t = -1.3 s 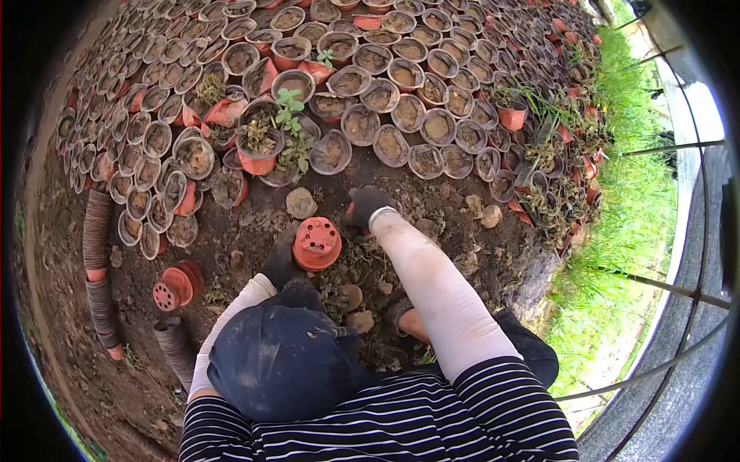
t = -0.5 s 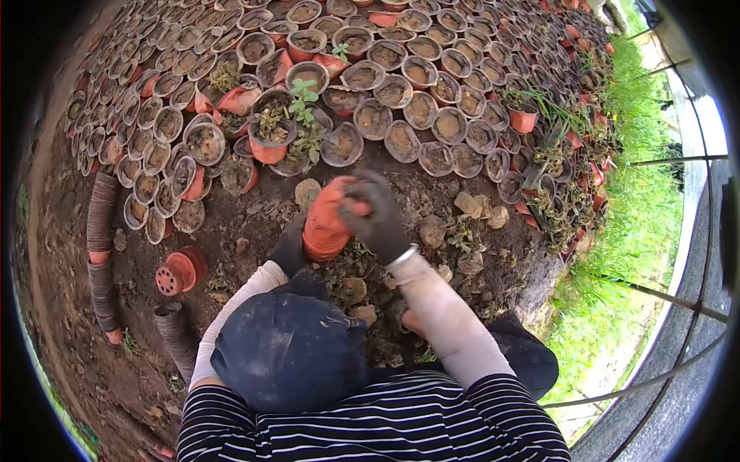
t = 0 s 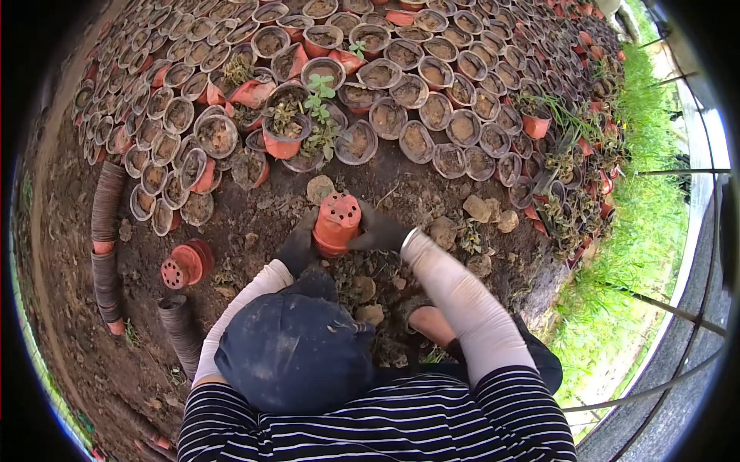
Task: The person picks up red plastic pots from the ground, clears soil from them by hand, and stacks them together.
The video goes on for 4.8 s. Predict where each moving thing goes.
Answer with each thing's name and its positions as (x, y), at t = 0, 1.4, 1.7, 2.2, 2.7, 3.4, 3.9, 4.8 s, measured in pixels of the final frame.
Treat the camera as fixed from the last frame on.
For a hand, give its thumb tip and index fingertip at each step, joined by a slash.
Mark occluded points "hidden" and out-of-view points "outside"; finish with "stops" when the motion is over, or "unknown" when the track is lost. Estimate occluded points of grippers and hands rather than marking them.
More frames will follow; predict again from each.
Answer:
red plastic pot: (356, 142) (380, 187) (377, 193) (375, 230) (380, 216) (389, 188) (408, 178) (324, 218)
left hand: (316, 215)/(331, 207) (314, 214)/(331, 208) (314, 215)/(330, 210) (315, 217)/(330, 210) (313, 214)/(331, 211) (313, 213)/(332, 210) (315, 217)/(330, 209) (310, 210)/(302, 182)
right hand: (346, 242)/(339, 203) (389, 196)/(387, 183) (368, 194)/(382, 174) (370, 222)/(375, 206) (377, 193)/(388, 192) (400, 192)/(403, 187) (428, 182)/(432, 181) (327, 250)/(339, 198)

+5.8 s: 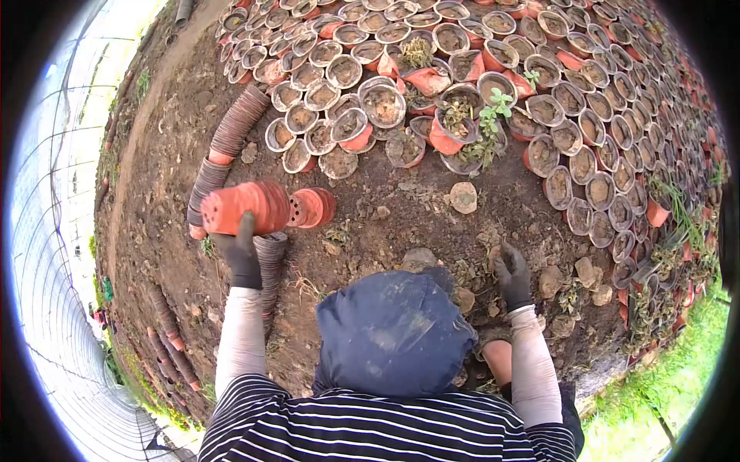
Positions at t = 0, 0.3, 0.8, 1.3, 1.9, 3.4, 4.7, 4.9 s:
stack of red plastic pots: (245, 209) (282, 207) (283, 210) (291, 212) stops
red plastic pot: (338, 161) (338, 161) (338, 161) (338, 161) (384, 161) (475, 226) (480, 241) (482, 233)
red plastic pot: (558, 187) (558, 187) (558, 187) (558, 187) (558, 187) (558, 187) (518, 233) (541, 237)
left hand: (247, 214)/(227, 202) (297, 216)/(259, 205) (294, 219)/(273, 207) (337, 243)/(332, 237) (375, 154)/(379, 153) (469, 199)/(491, 206) (474, 245)/(494, 222) (478, 245)/(490, 214)
right hand: (497, 260)/(504, 248) (501, 263)/(505, 251) (501, 263)/(504, 254) (506, 264)/(509, 255) (495, 250)/(499, 236) (557, 205)/(562, 198) (515, 232)/(526, 220) (550, 232)/(555, 227)

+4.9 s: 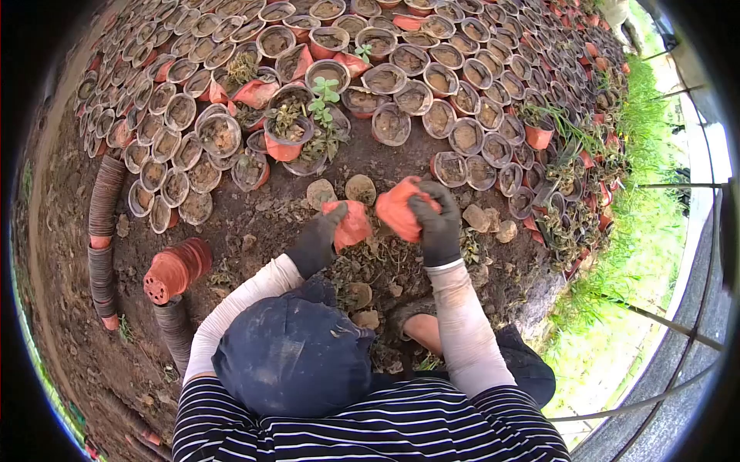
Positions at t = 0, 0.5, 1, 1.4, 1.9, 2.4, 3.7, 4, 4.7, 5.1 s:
red plastic pot: (349, 224) (337, 214) (333, 215) (333, 212) (334, 217) (339, 227) (340, 217) (325, 218) (341, 216) (337, 211)
red plastic pot: (404, 208) (408, 221) (393, 203) (413, 195) (361, 205) (359, 216) hidden hidden hidden hidden
red plastic pot: (449, 169) (449, 169) (449, 169) (449, 169) (449, 169) (449, 169) (379, 225) (363, 209) (404, 203) (417, 201)
left hand: (345, 239)/(347, 204) (326, 226)/(330, 197) (324, 227)/(327, 196) (325, 218)/(328, 190) (331, 199)/(351, 192) (332, 198)/(360, 195) (356, 229)/(359, 206) (336, 226)/(339, 202) (335, 234)/(340, 205) (321, 227)/(333, 200)
right hand: (409, 201)/(415, 193) (415, 214)/(419, 211) (407, 205)/(415, 203) (425, 195)/(431, 205) (388, 198)/(379, 198) (345, 247)/(340, 211) (380, 221)/(379, 204) (381, 204)/(383, 187) (403, 193)/(410, 182) (419, 195)/(426, 173)

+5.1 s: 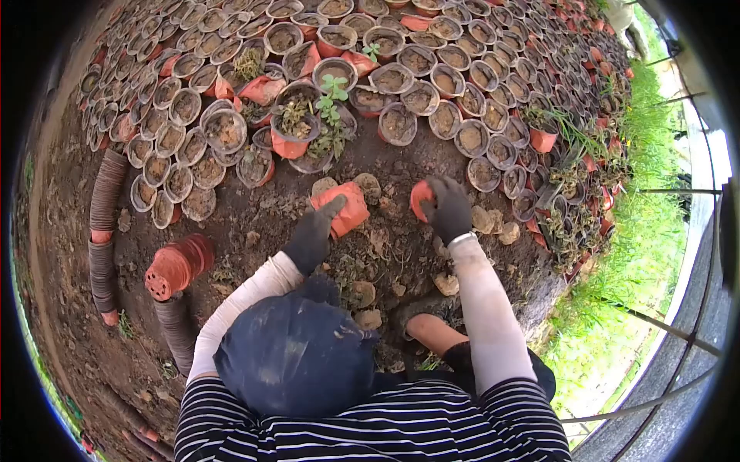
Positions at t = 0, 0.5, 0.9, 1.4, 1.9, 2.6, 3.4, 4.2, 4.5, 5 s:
red plastic pot: (342, 209) (342, 219) (342, 227) (291, 164) (281, 143) (346, 214) (343, 220) (297, 147) (313, 200) (343, 223)
red plastic pot: (423, 201) (373, 208) (371, 213) hidden hidden hidden hidden hidden hidden hidden
red plastic pot: (291, 132) (291, 132) (291, 132) (291, 132) (314, 144) (410, 212) (378, 207) hidden hidden hidden
red plastic pot: (310, 156) (310, 156) (310, 156) (310, 156) (310, 156) (310, 156) (310, 156) (306, 158) (350, 195) (377, 218)
left hand: (327, 225)/(339, 199) (349, 239)/(353, 203) (343, 203)/(366, 200) (314, 184)/(310, 164) (300, 146)/(298, 141) (336, 227)/(352, 202) (346, 201)/(367, 195) (308, 167)/(305, 157) (319, 185)/(332, 177) (348, 199)/(367, 201)
right hand: (425, 196)/(433, 174) (374, 206)/(384, 182) (375, 221)/(386, 172) (334, 232)/(335, 212) (371, 220)/(377, 201) (408, 204)/(420, 184) (375, 214)/(396, 174) (358, 227)/(356, 217) (363, 217)/(383, 179) (370, 221)/(384, 191)

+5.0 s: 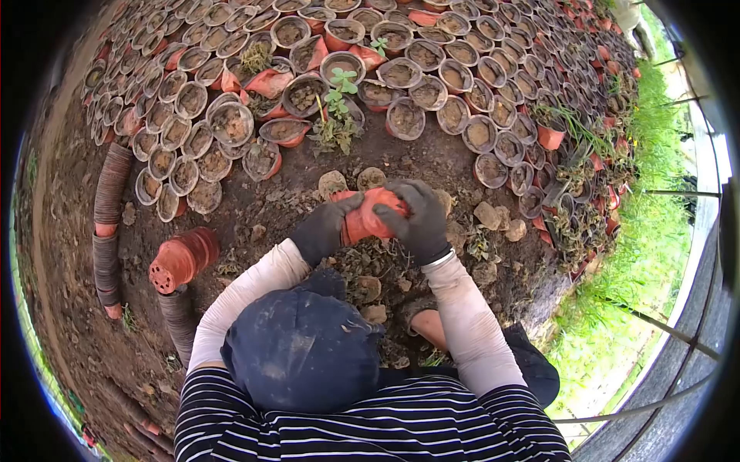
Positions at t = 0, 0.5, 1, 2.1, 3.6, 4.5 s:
red plastic pot: (350, 217) (336, 195) (333, 192) (349, 211) (322, 170) (348, 205)
red plastic pot: (385, 211) (406, 189) (415, 219) (381, 193) hidden hidden
red plastic pot: (405, 118) (405, 118) (405, 118) (405, 118) (404, 136) (387, 192)
left hand: (356, 193)/(374, 195) (328, 204)/(335, 181) (327, 196)/(335, 178) (343, 189)/(368, 182) (314, 166)/(329, 162) (351, 200)/(361, 191)
right hand: (378, 215)/(392, 185) (410, 208)/(418, 185) (425, 207)/(430, 192) (377, 220)/(402, 160) (417, 135)/(417, 133) (385, 201)/(401, 174)

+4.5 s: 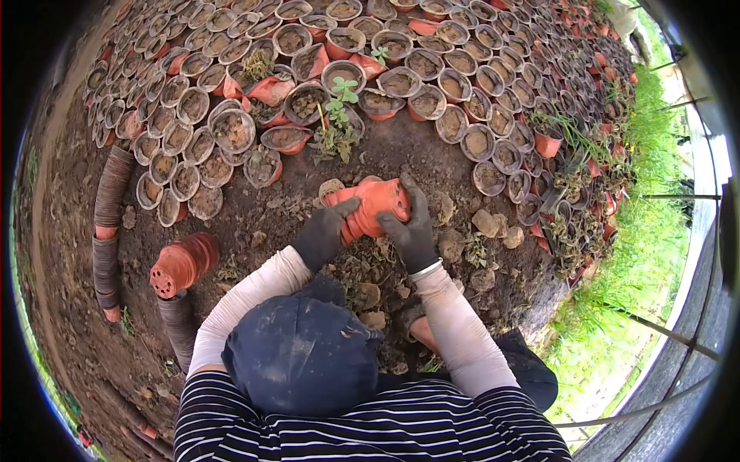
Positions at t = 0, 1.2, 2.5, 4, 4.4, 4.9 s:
red plastic pot: (348, 213) (340, 192) (349, 208) (352, 199) (349, 200) (358, 202)
red plastic pot: (387, 201) (416, 176) (391, 183) hidden hidden hidden
red plastic pot: (489, 178) (489, 178) (489, 178) (456, 195) (437, 217) (397, 232)
left hand: (351, 208)/(361, 199) (329, 180)/(351, 174) (344, 189)/(367, 183) (345, 207)/(353, 195) (343, 207)/(355, 196) (356, 219)/(361, 202)
right hand: (385, 209)/(401, 183) (441, 184)/(443, 175) (387, 201)/(402, 162) (468, 187)/(463, 183) (447, 205)/(439, 200) (403, 216)/(404, 215)

